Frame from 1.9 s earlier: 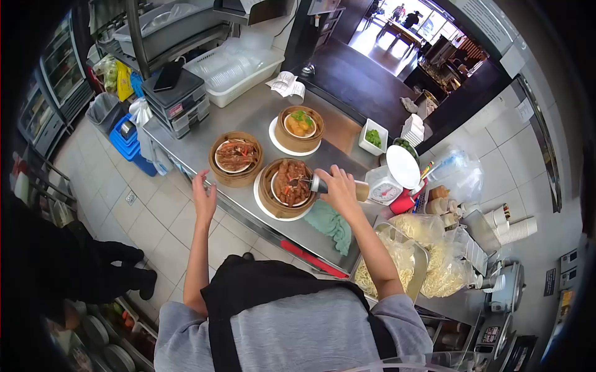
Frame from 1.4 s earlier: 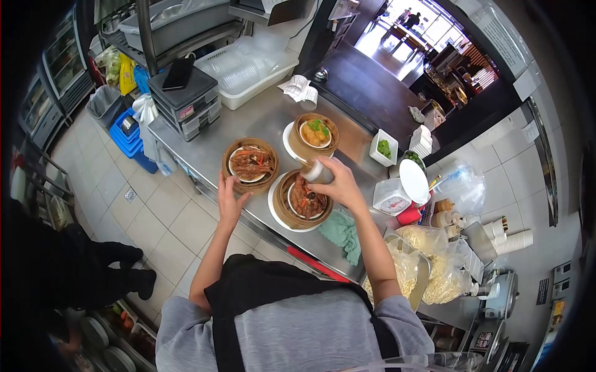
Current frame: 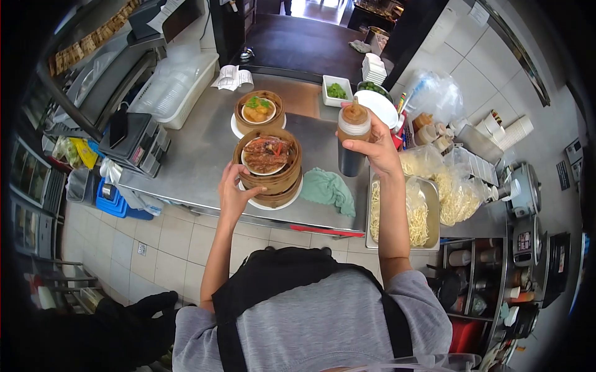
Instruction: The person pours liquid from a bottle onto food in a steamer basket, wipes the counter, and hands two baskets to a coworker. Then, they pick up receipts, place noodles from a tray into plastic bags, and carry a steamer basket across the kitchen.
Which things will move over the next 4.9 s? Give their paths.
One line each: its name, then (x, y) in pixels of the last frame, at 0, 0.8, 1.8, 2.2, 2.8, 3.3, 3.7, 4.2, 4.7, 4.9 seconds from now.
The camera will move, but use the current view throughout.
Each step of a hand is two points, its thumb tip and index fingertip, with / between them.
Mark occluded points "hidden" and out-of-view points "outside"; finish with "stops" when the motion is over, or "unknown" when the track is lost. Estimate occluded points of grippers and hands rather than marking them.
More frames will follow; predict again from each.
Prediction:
squeeze bottle of dark sauce: (353, 138) (384, 140) (467, 135) hidden hidden hidden hidden hidden hidden hidden
green cloth: (328, 190) (328, 190) (328, 190) (328, 190) (328, 190) (328, 190) (328, 192) (327, 168) stops
left hand: (263, 188)/(247, 174) (271, 198)/(257, 186) (335, 186)/(334, 170) (341, 192)/(340, 189) (218, 149)/(215, 147) (245, 106)/(240, 104) (224, 119)/(218, 114) (234, 156)/(235, 154) (218, 129)/(215, 129) (217, 141)/(220, 140)
right hand: (344, 144)/(346, 106) (376, 144)/(379, 113) (465, 137)/(475, 135) (448, 154)/(454, 145) (328, 168)/(327, 163) (334, 170)/(337, 163) (334, 189)/(340, 182) (295, 120)/(296, 119) (287, 117)/(293, 117) (279, 117)/(279, 114)

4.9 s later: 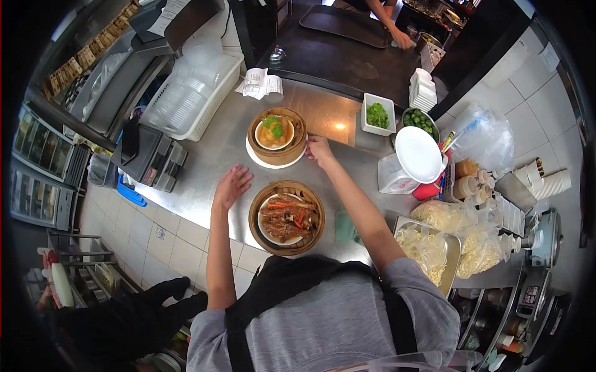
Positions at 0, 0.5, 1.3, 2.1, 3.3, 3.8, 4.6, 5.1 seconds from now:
bamboo steamer basket of chicken feet: (287, 218) (287, 218) (287, 218) (287, 218) (294, 168) (288, 158) (296, 160) (299, 160)
bamboo steamer basket of chicken feet: (306, 218) (306, 218) (306, 218) (306, 218) (299, 191) (295, 183) (302, 184) (294, 179)
bamboo steamer basket of garnished dumplings: (277, 135) (270, 135) (299, 107) (345, 64) (330, 18) stops
white plate: (312, 218) (312, 218) (312, 218) (312, 218) (299, 196) (295, 188) (301, 189) (290, 187)
white plate: (277, 149) (274, 146) (301, 118) (345, 72) (330, 23) stops
left hand: (234, 168)/(239, 163) (255, 245)/(258, 239) (263, 233)/(265, 228) (270, 211)/(269, 200) (269, 186)/(271, 183) (268, 186)/(266, 180) (269, 188)/(273, 193) (264, 166)/(269, 161)
right hand: (307, 141)/(309, 136) (299, 142)/(299, 131) (318, 125)/(326, 119) (352, 80)/(358, 81) (331, 184)/(329, 172) (325, 177)/(323, 165) (339, 178)/(343, 169) (335, 163)/(335, 160)

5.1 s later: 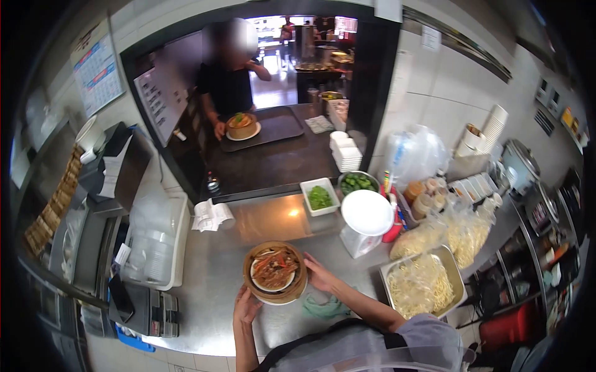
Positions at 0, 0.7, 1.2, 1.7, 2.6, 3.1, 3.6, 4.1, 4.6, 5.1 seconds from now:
bamboo steamer basket of chicken feet: (275, 270) (253, 168) (276, 106) stops
bamboo steamer basket of chicken feet: (278, 286) (255, 188) (278, 121) stops
white plate: (278, 294) (255, 194) (279, 127) stops
white paper receipt: (430, 38) (430, 38) (430, 38) (430, 38) (430, 38) (430, 38) (430, 38) (430, 38) (372, 51) (322, 60)
white paper receipt: hidden hidden hidden hidden (103, 197) (127, 146) (303, 249) (258, 282) stops
left hand: (249, 287)/(251, 281) (232, 178)/(234, 176) (230, 184)/(231, 183) (328, 299)/(324, 289) (135, 152)/(112, 147) (144, 164)/(125, 146) (307, 252)/(301, 238) (261, 286)/(261, 286) stops
right hand: (304, 259)/(303, 254) (277, 159)/(277, 162) (307, 99)/(337, 82) unknown

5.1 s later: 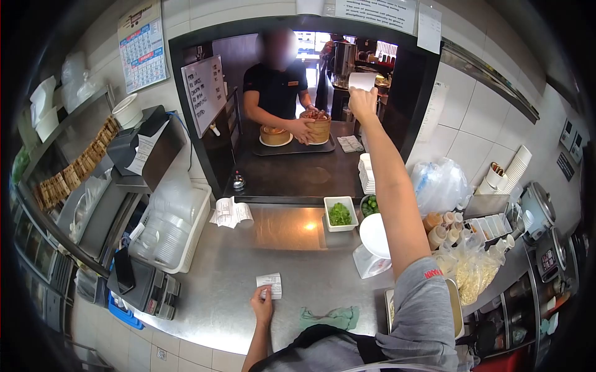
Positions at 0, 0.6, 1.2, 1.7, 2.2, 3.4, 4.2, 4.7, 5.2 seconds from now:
white paper receipt: (362, 82) (350, 94) (350, 94) (352, 91) (447, 70) (454, 67) stops
white paper receipt: (269, 286) (270, 286) (269, 286) (269, 286) (269, 285) (241, 270) (186, 290) (167, 275) (177, 278)
white paper receipt: hidden hidden hidden hidden hidden (248, 256) (118, 111) (285, 186) (287, 157)
left hand: (269, 290)/(269, 288) (269, 290)/(270, 287) (269, 289)/(269, 286) (269, 289)/(269, 287) (270, 289)/(270, 288) (227, 278)/(222, 266) (182, 298)/(181, 286) (163, 289)/(159, 272) (170, 290)/(171, 274)
right hand: (354, 95)/(352, 95) (343, 105)/(340, 105) (343, 104)/(340, 102) (358, 104)/(354, 85) (444, 80)/(449, 68) (249, 254)/(243, 245) (111, 128)/(111, 119) (281, 191)/(280, 188) (220, 204)/(217, 198)

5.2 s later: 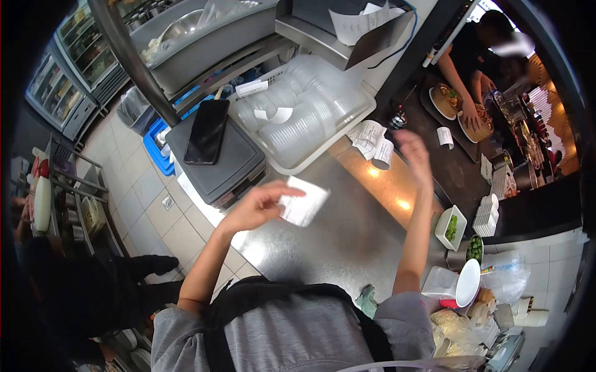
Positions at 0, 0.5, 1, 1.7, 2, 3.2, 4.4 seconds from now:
white paper receipt: (303, 201) (460, 229) hidden hidden hidden hidden hidden
white paper receipt: (251, 88) (255, 91) (372, 219) (417, 277) (437, 300) (216, 210) (290, 276)
white paper receipt: hidden hidden hidden hidden (437, 297) (251, 167) (456, 164)
left hand: (280, 211)/(303, 196) (263, 118)/(266, 108) (357, 220)/(359, 214) (391, 274)/(416, 248) (416, 279)/(432, 247) (208, 200)/(217, 195) (282, 277)/(297, 264)
right hand: (403, 147)/(400, 136) (448, 238)/(439, 223) unknown

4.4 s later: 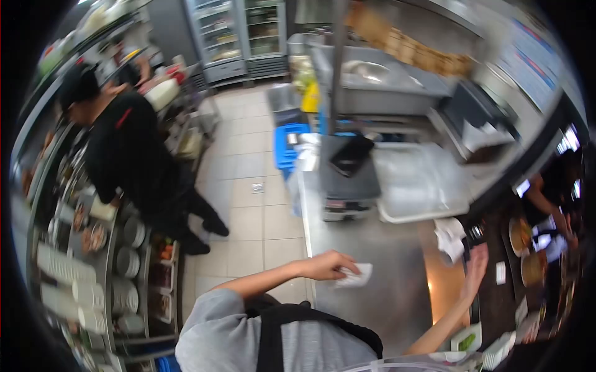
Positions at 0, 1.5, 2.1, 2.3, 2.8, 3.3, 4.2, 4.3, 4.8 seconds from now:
white paper receipt: (355, 274) (104, 81) (83, 71) (76, 68) (65, 70) (79, 60) hidden hidden hidden
left hand: (343, 277)/(361, 273) (106, 89)/(102, 87) (87, 76)/(81, 76) (78, 74)/(75, 72) (65, 75)/(63, 73) (82, 61)/(77, 61) (137, 60)/(135, 61) (139, 66)/(141, 66) (123, 112)/(125, 109)
right hand: (475, 257)/(480, 247) (145, 64)/(141, 66) (81, 77)/(78, 76) (67, 74)/(65, 74) (75, 61)/(73, 65) (83, 56)/(82, 61) (110, 66)/(108, 71) (118, 81)/(116, 87) (134, 187)/(138, 188)

